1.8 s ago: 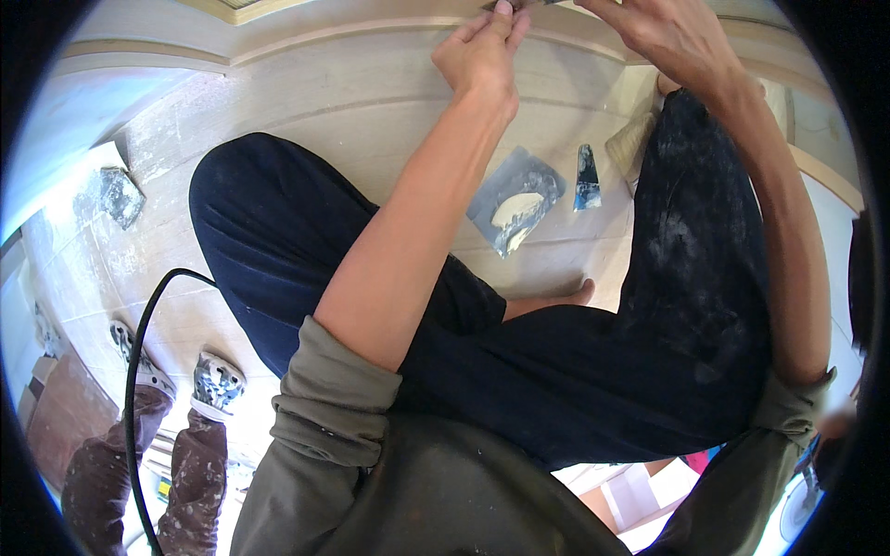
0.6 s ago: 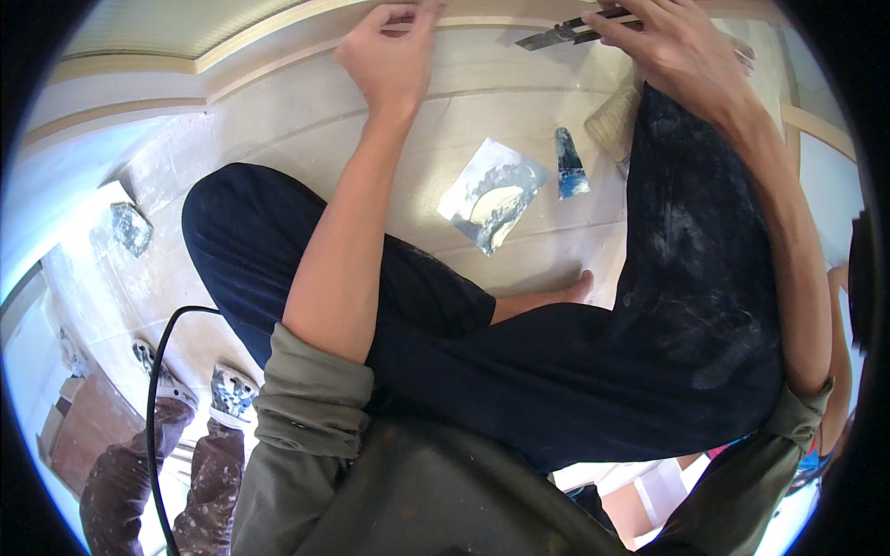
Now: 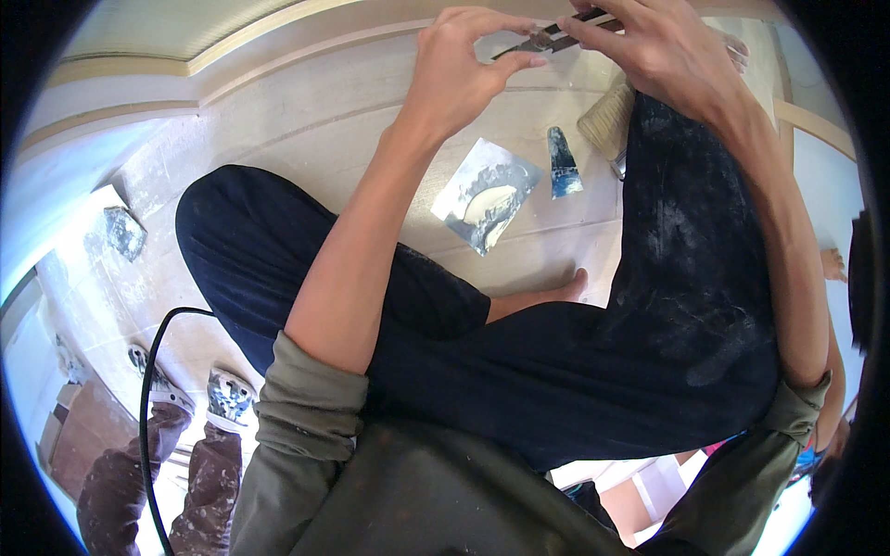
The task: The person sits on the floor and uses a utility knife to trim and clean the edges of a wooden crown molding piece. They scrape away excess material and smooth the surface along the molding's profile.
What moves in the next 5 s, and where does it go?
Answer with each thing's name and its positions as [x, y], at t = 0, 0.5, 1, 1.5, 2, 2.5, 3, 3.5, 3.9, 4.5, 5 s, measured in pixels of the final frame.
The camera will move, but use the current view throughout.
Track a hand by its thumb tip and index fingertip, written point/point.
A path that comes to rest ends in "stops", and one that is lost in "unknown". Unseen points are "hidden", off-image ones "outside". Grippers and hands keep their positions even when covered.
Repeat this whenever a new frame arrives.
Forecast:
utility knife: [563, 35] [554, 12] hidden hidden hidden hidden hidden hidden hidden hidden hidden
left hand: [540, 56]/[525, 23] [485, 31]/[475, 20] [497, 5]/[492, 10] [490, 4]/[481, 12] stops
right hand: [604, 50]/[579, 24] [609, 26]/[588, 4] outside outside outside outside outside outside outside outside outside

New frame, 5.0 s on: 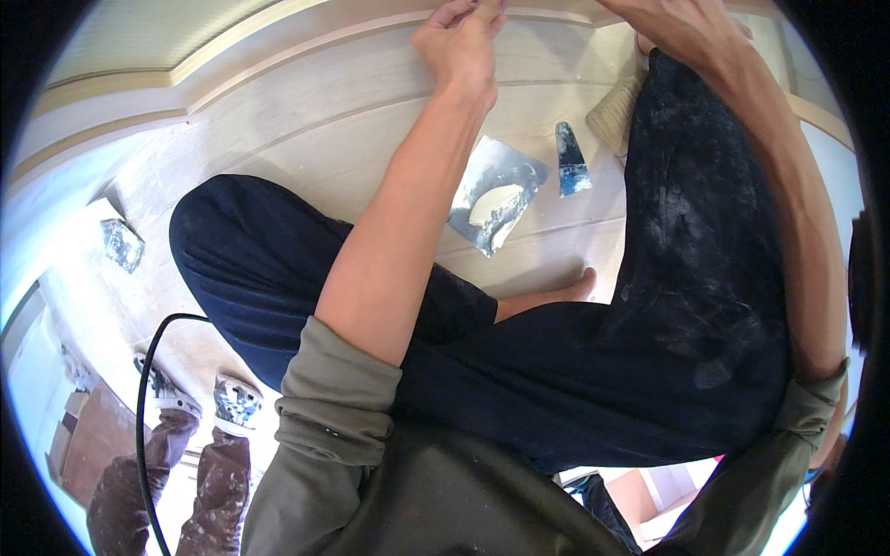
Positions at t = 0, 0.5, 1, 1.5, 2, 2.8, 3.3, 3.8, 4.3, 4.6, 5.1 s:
utility knife: hidden hidden hidden hidden hidden hidden hidden outside [636, 57] [638, 59] [643, 60]
left hand: outside outside outside outside outside outside/[446, 1] outside [358, 15]/[361, 20] [415, 4]/outside outside [452, 30]/outside
right hand: outside outside outside outside outside outside outside outside [685, 64]/[656, 42] [691, 83]/[665, 63] [699, 87]/[676, 62]

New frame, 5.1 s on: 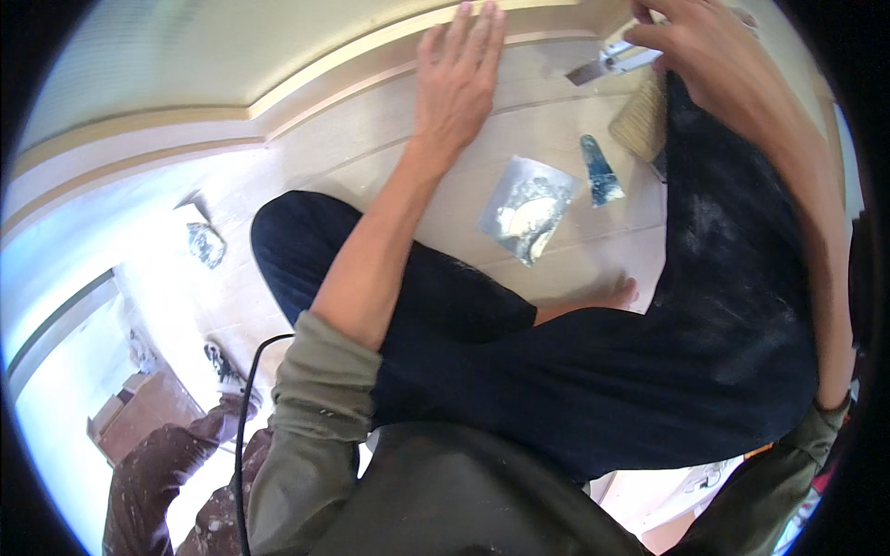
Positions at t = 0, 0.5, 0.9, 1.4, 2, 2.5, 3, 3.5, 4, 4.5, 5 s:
utility knife: [626, 57] [621, 43] [602, 33] [598, 33] [594, 26] [594, 32] [597, 33] [595, 32] [603, 39] [597, 32] [602, 31]
left hand: [473, 64]/[506, 16] [338, 83]/[323, 66] [341, 73]/[339, 63] [343, 67]/[348, 56] [319, 109]/[306, 101] [370, 101]/[296, 93] [338, 107]/[268, 107] [287, 105]/[284, 105] [277, 104]/[284, 103] [268, 112]/[284, 109] [276, 105]/[285, 104]
right hand: [681, 68]/[657, 51] [668, 40]/[632, 17] [663, 33]/[621, 10] [660, 30]/[621, 5] [656, 23]/outside [643, 27]/outside [646, 28]/[610, 7] [639, 28]/[610, 4] [647, 37]/[621, 13] [638, 31]/[614, 8] [640, 28]/[617, 5]

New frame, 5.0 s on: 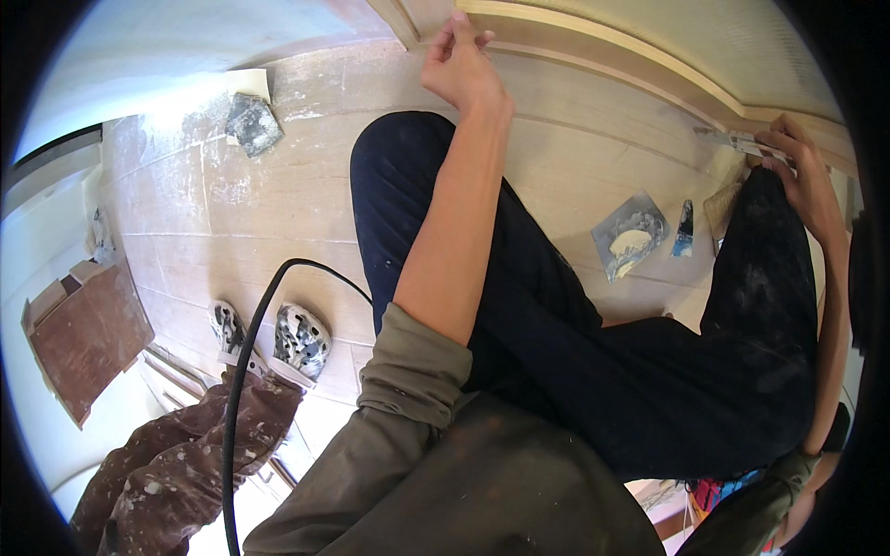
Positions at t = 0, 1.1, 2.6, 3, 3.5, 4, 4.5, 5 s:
left hand: [458, 15]/[459, 21] [456, 17]/[451, 20] [435, 14]/[429, 27] [388, 18]/[374, 21] [376, 14]/[383, 5] [357, 30]/[349, 36] [363, 11]/[370, 18] [356, 12]/[359, 12]

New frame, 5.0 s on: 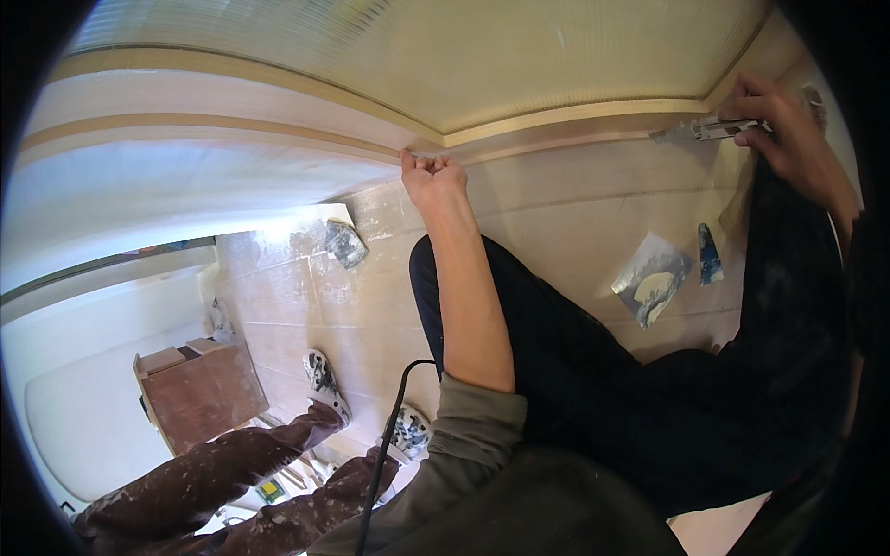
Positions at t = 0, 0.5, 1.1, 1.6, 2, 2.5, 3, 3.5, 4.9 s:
utility knife: [715, 129] [718, 129] [717, 130] [713, 128] [679, 119] [485, 181] [444, 171] [435, 167] [440, 165]
left hand: [394, 154]/[397, 153] [401, 152]/[408, 156] [402, 152]/[411, 152] [403, 166]/[422, 177] [405, 162]/[411, 168] [388, 193]/[368, 172] [391, 187]/[374, 163] [390, 187]/[378, 164] [391, 182]/[384, 164]
right hand: [751, 135]/[737, 111] [758, 138]/[742, 107] [759, 144]/[740, 115] [755, 141]/[738, 117] [716, 127]/[706, 122] [492, 195]/[484, 172] [449, 180]/[452, 189] [441, 174]/[450, 200] [455, 176]/[443, 158]

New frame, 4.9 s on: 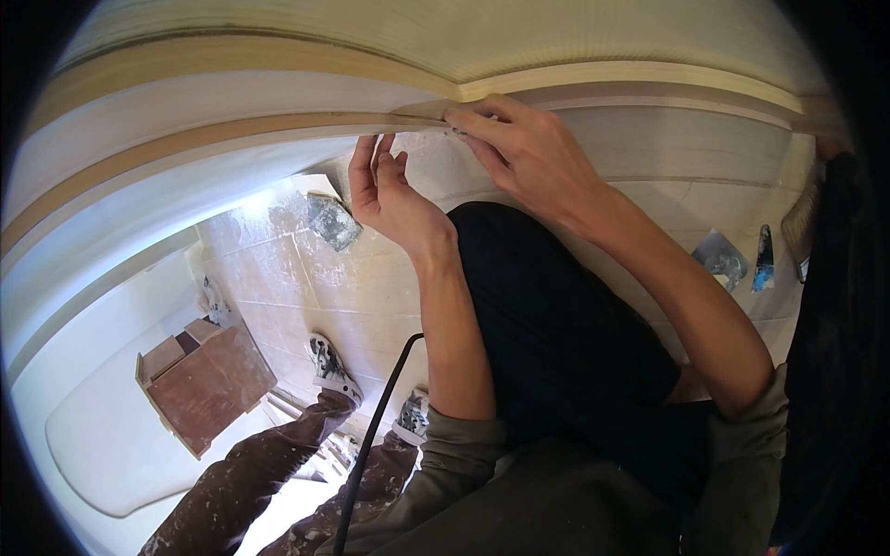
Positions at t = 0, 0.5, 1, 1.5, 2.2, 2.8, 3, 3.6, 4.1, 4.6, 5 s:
utility knife: [453, 128] [456, 130] [464, 130] [453, 128] [451, 129] [469, 126] [457, 117] [457, 114] [475, 122] [467, 110] [453, 115]
left hand: [382, 155]/[370, 129] [386, 152]/[371, 127] [387, 150]/[370, 126] [388, 149]/[373, 125] [386, 148]/[374, 123] [386, 152]/[370, 129] [380, 159]/[368, 138] [377, 166]/[365, 146] stops
right hand: [477, 144]/[457, 119] [484, 154]/[460, 124] [487, 150]/[466, 125] [470, 144]/[455, 122] [465, 144]/[456, 126] [436, 133]/[438, 120] [415, 122]/[419, 125] [412, 112]/[424, 133] [417, 116]/[417, 122] [416, 111]/[423, 126] [412, 114]/[425, 134]

